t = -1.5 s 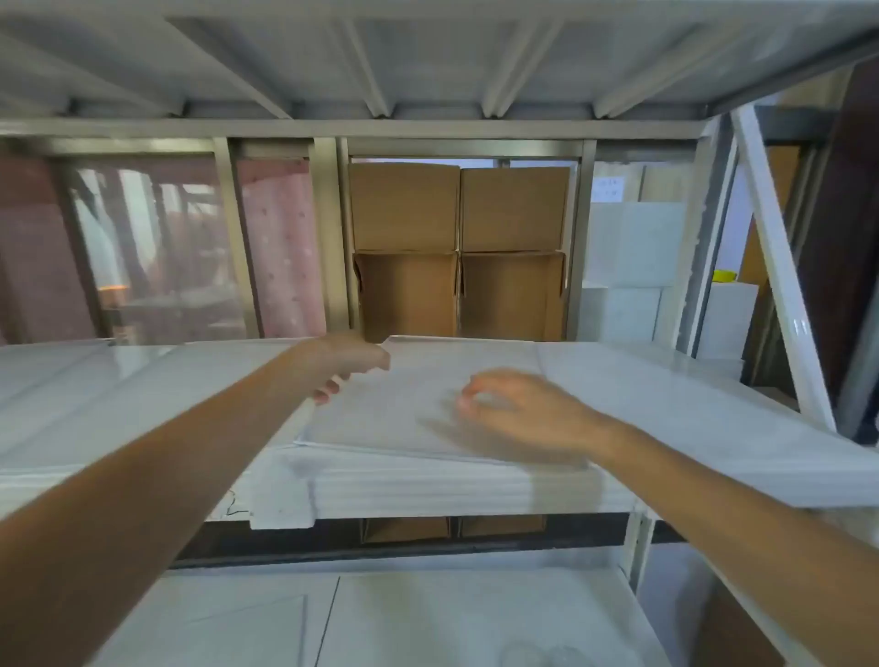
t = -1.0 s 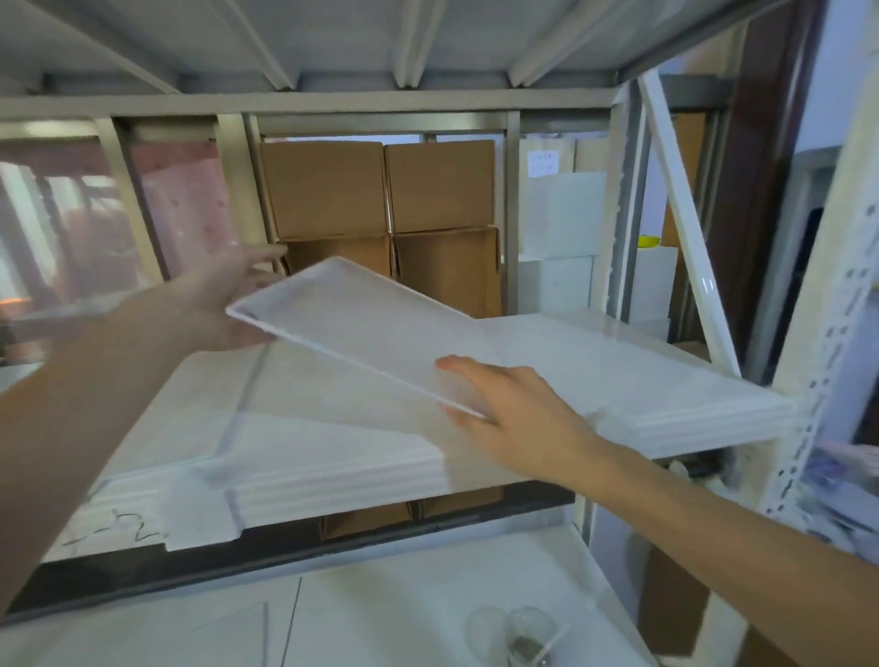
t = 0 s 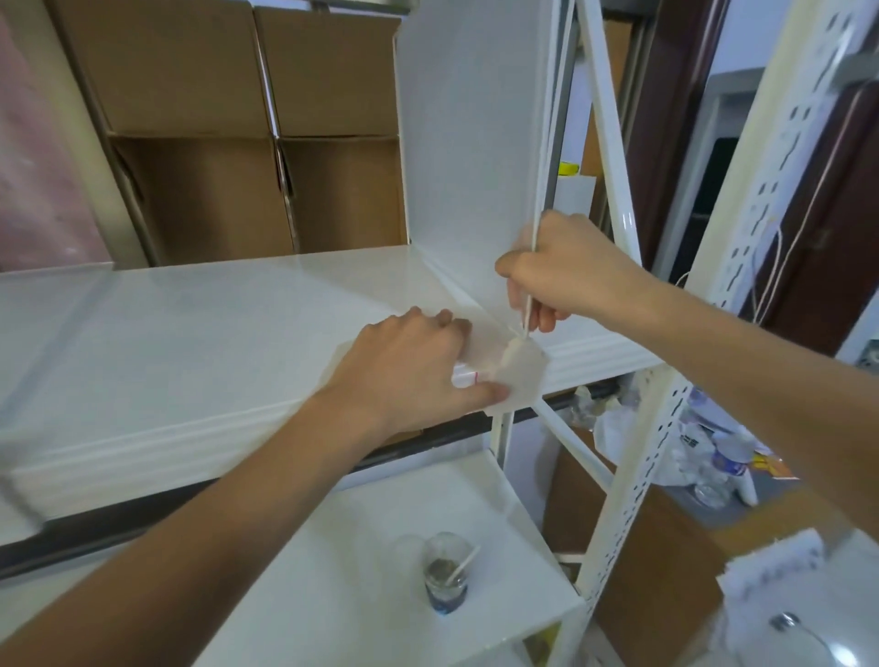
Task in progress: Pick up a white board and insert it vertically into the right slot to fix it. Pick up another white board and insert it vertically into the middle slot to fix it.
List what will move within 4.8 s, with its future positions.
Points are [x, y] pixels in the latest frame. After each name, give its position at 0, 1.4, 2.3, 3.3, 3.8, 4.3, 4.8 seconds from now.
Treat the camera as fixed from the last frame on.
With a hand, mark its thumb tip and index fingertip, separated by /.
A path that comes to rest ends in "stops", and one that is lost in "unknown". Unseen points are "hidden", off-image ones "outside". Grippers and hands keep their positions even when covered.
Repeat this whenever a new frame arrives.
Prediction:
translucent white board: [471, 149] [484, 186] [441, 197] [216, 176] stops
translucent white board: [38, 337] [38, 337] [38, 337] [38, 337] [38, 337] outside outside
left hand: [508, 381]/[457, 351] [509, 384]/[463, 351] [407, 404]/[382, 326] [186, 481]/[222, 378] outside outside outside
right hand: [518, 270]/[521, 291] [510, 290]/[524, 325] [460, 350]/[521, 377] [453, 356]/[528, 386] outside outside outside

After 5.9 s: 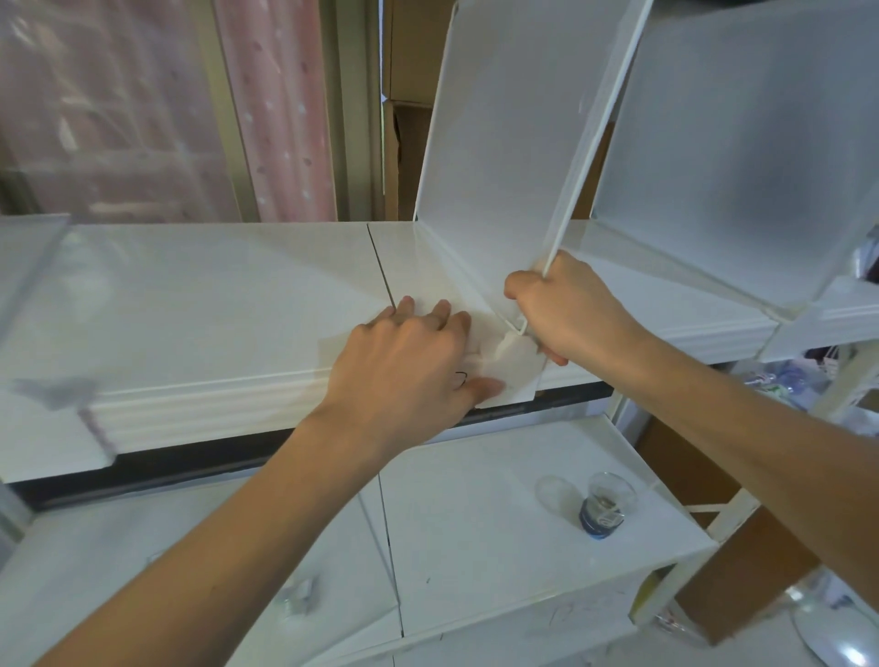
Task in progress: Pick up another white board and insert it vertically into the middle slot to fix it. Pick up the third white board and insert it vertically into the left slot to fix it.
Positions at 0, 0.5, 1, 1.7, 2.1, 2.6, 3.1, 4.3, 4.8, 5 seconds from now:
translucent white board: [519, 138] [496, 131] [500, 141] [452, 166] [425, 176] [437, 186] [369, 150] stops
translucent white board: [22, 261] [22, 261] [22, 261] [22, 261] [22, 261] [22, 261] outside outside outside outside
white plastic slot clip: [512, 369] [511, 372] [509, 369] [460, 382] [436, 388] [446, 386] hidden hidden hidden hidden
left hand: [497, 374]/[451, 335] [499, 375]/[452, 337] [494, 383]/[455, 338] [385, 397]/[340, 332] [388, 400]/[348, 322] [397, 399]/[360, 312] outside outside outside/[17, 348] outside/[22, 345]
right hand: [512, 280]/[522, 306] [504, 292]/[521, 321] [514, 271]/[543, 305] [448, 330]/[505, 358] [409, 334]/[477, 357] [423, 342]/[485, 369] [261, 428]/[293, 452] outside/[52, 297] [2, 299]/[11, 314] [8, 304]/[12, 321]

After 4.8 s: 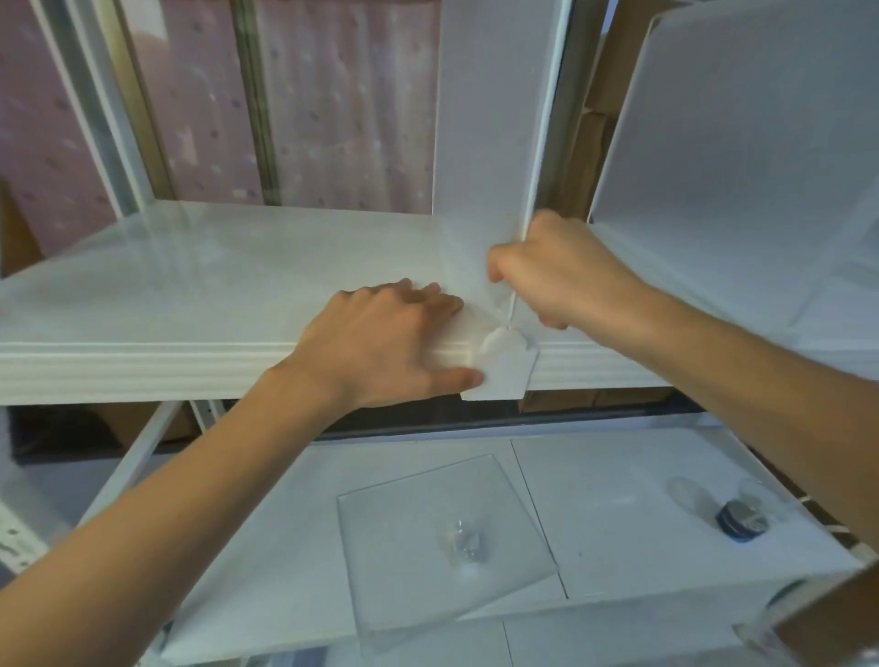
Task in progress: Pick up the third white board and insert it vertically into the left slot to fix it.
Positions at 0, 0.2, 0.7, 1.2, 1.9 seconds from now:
translucent white board: [494, 138] [497, 144] [497, 155] [496, 152] [487, 156]
left hand: [485, 371]/[459, 305] [486, 368]/[458, 302] [487, 368]/[457, 301] [489, 370]/[450, 313] [347, 366]/[345, 289]
right hand: [500, 268]/[508, 279] [506, 271]/[511, 284] [509, 274]/[511, 285] [501, 287]/[517, 318] [459, 319]/[535, 362]

